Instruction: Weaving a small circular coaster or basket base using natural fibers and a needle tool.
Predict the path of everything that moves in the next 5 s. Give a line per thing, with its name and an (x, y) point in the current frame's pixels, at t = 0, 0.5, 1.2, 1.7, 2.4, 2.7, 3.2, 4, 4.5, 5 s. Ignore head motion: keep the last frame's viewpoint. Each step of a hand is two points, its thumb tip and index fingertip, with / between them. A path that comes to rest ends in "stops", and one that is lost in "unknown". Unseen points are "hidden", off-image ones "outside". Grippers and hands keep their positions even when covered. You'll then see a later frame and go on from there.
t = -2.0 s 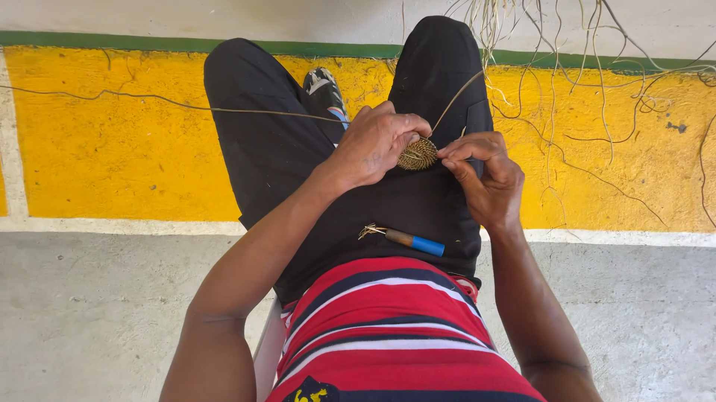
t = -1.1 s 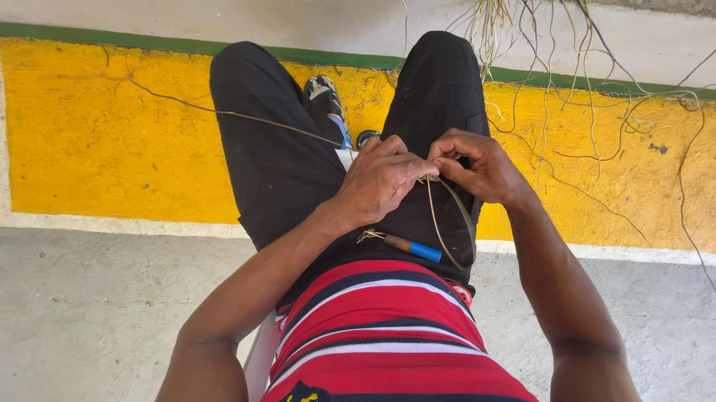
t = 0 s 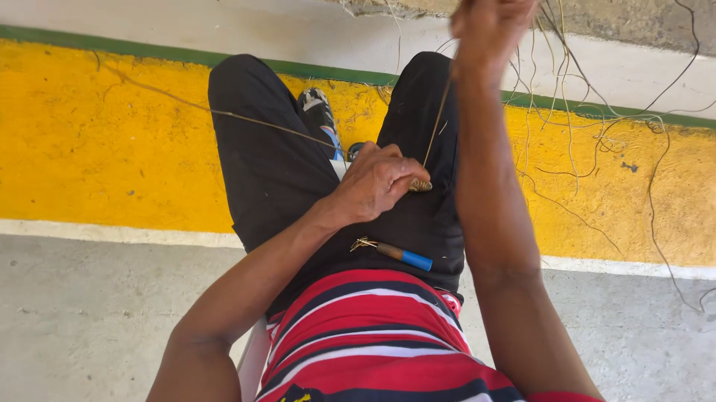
thin pale stitching fiber strand: (437, 121) (450, 113) (452, 127) (435, 205) (427, 255) (421, 247) (440, 259) (421, 245) (433, 235) (406, 97)
left hand: (413, 183)/(426, 179) (418, 172)/(421, 172) (412, 170)/(422, 168) (409, 177)/(424, 168) (407, 200)/(407, 187) (406, 193)/(413, 185) (409, 195)/(414, 188) (408, 193)/(420, 187) (410, 191)/(424, 184) (407, 184)/(414, 179)
right hand: outside/(473, 10) (508, 158)/(528, 151) (432, 178)/(437, 175) (425, 184)/(429, 178) (418, 201)/(421, 194) (418, 197)/(422, 188) (431, 190)/(440, 188) (431, 131)/(429, 133) (429, 145)/(423, 142) (425, 10)/(422, 23)

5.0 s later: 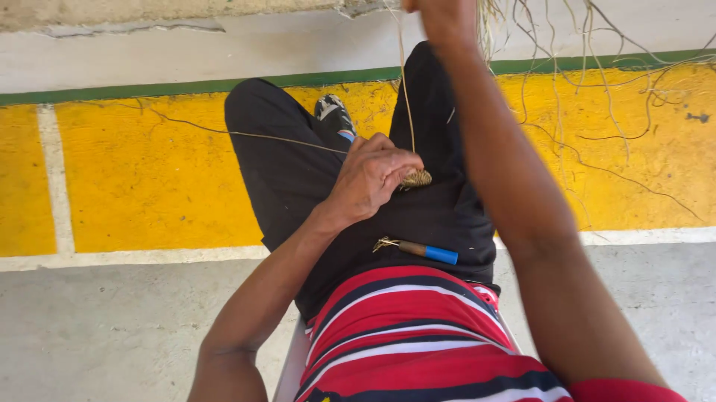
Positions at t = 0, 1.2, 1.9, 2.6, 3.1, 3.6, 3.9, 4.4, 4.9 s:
small round woven fiber disc: (415, 178) (415, 130) (400, 139) (399, 148) (399, 148) (400, 154) (392, 164) (405, 176) (407, 173)
thin pale stitching fiber strand: (405, 84) (446, 52) (433, 61) (433, 61) (438, 51) (434, 67) (442, 96) (465, 141) (459, 119)
left hand: (411, 171)/(418, 164) (366, 111)/(353, 105) (382, 138)/(389, 144) (378, 143)/(385, 142) (378, 137)/(382, 137) (385, 157)/(376, 146) (384, 179)/(372, 171) (371, 187)/(366, 183) (382, 165)/(379, 166)
right hand: outside/(411, 6) (442, 136)/(437, 131) (421, 144)/(413, 141) (420, 151)/(414, 151) (418, 152)/(412, 150) (415, 162)/(414, 147) (412, 166)/(415, 158) (424, 188)/(426, 177) (426, 179)/(422, 172)

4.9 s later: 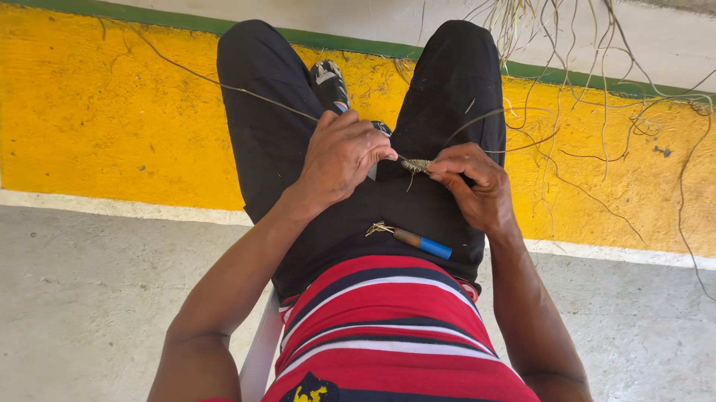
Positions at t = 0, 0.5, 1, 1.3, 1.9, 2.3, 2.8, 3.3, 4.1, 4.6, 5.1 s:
small round woven fiber disc: (416, 165) (424, 159) (433, 164) (429, 162) (427, 160) (425, 161) (421, 166) (429, 163) (438, 164) (438, 170) (432, 163)
thin pale stitching fiber strand: (481, 117) (469, 111) (462, 112) (456, 132) (471, 94) (475, 113) (472, 91) (448, 214) (436, 195) (439, 131) (445, 76)
left hand: (393, 153)/(388, 154) (418, 153)/(418, 143) (429, 158)/(432, 151) (426, 151)/(429, 147) (422, 153)/(441, 143) (413, 153)/(438, 142) (426, 158)/(430, 154) (418, 156)/(431, 152) (424, 161)/(443, 156) (425, 165)/(443, 161) (424, 154)/(422, 141)
right hand: (433, 174)/(432, 167) (441, 164)/(443, 146) (452, 148)/(464, 133) (497, 110)/(491, 114) (458, 170)/(481, 145) (442, 166)/(448, 160) (445, 161)/(451, 154) (455, 148)/(451, 142) (464, 61)/(458, 49) (480, 23)/(471, 30) (482, 106)/(483, 105)

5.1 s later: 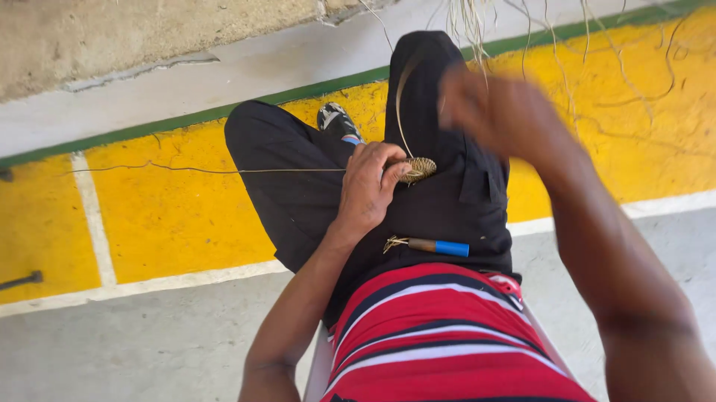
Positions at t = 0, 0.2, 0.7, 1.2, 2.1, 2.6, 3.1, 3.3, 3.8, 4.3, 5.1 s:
small round woven fiber disc: (417, 169) (418, 164) (412, 161) (414, 158) (405, 158) (403, 164) (403, 167) (405, 164) (400, 165) (400, 166) (408, 168)
blue-handled knife tool: (435, 246) (423, 241) (449, 179) (438, 191) (434, 211) (427, 254) stops
thin pale stitching fiber strand: (401, 89) (429, 83) (425, 70) (429, 69) (421, 63) (407, 142) (429, 140) (414, 107) (443, 100) (432, 108) (400, 129)
right hand: (445, 103)/(449, 100) (426, 256)/(427, 237) (439, 185)/(448, 156) (431, 195)/(430, 168) (429, 218)/(419, 185) (409, 128)/(409, 129) (642, 84)/(612, 94) (473, 141)/(492, 141) (411, 167)/(414, 162) (410, 161)/(414, 154) (402, 103)/(398, 103)

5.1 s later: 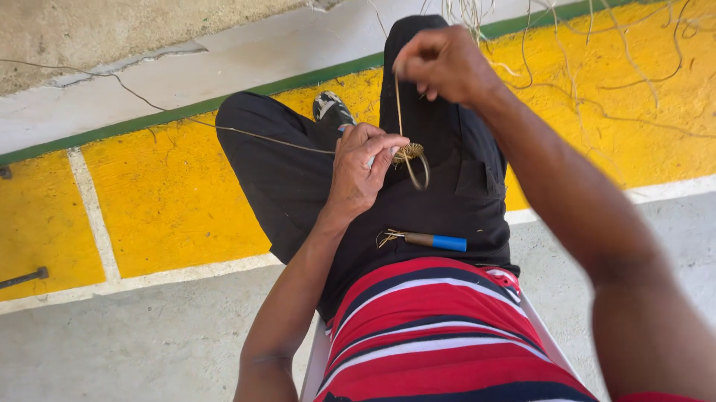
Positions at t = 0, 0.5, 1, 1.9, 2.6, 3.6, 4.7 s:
thin pale stitching fiber strand: (399, 112) (403, 117) (410, 98) (426, 58) (452, 160) (409, 101) (462, 127)
left hand: (394, 149)/(406, 140) (396, 148)/(409, 137) (396, 136)/(398, 125) (391, 128)/(404, 118) (399, 134)/(408, 121) (406, 136)/(416, 130) (399, 129)/(411, 119)
right hand: (401, 84)/(397, 84) (393, 47)/(386, 51) unknown

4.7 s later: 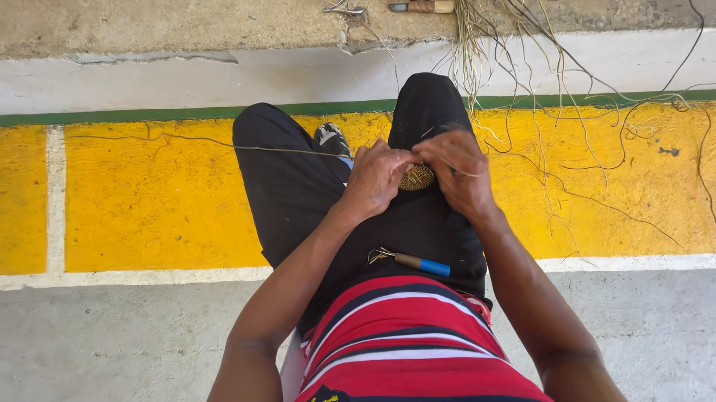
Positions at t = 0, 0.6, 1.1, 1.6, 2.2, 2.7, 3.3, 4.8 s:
small round woven fiber disc: (416, 176) (416, 178) (414, 178) (415, 178) (414, 183) (414, 186) (423, 187) (431, 190)
thin pale stitching fiber strand: (464, 171) (430, 120) (452, 126) (452, 129) (438, 207) (448, 218) (431, 229) (445, 224)
left hand: (407, 166)/(419, 160) (408, 168)/(421, 161) (407, 170)/(422, 160) (410, 171)/(423, 160) (414, 179)/(419, 163) (417, 187)/(417, 177) (415, 190)/(430, 178) (419, 188)/(432, 176)
right hand: (435, 150)/(428, 141) (440, 174)/(447, 162) (427, 177)/(429, 172) (424, 176)/(428, 169) (432, 180)/(428, 173) (432, 178)/(426, 175) (447, 181)/(436, 169) (436, 158)/(430, 152)

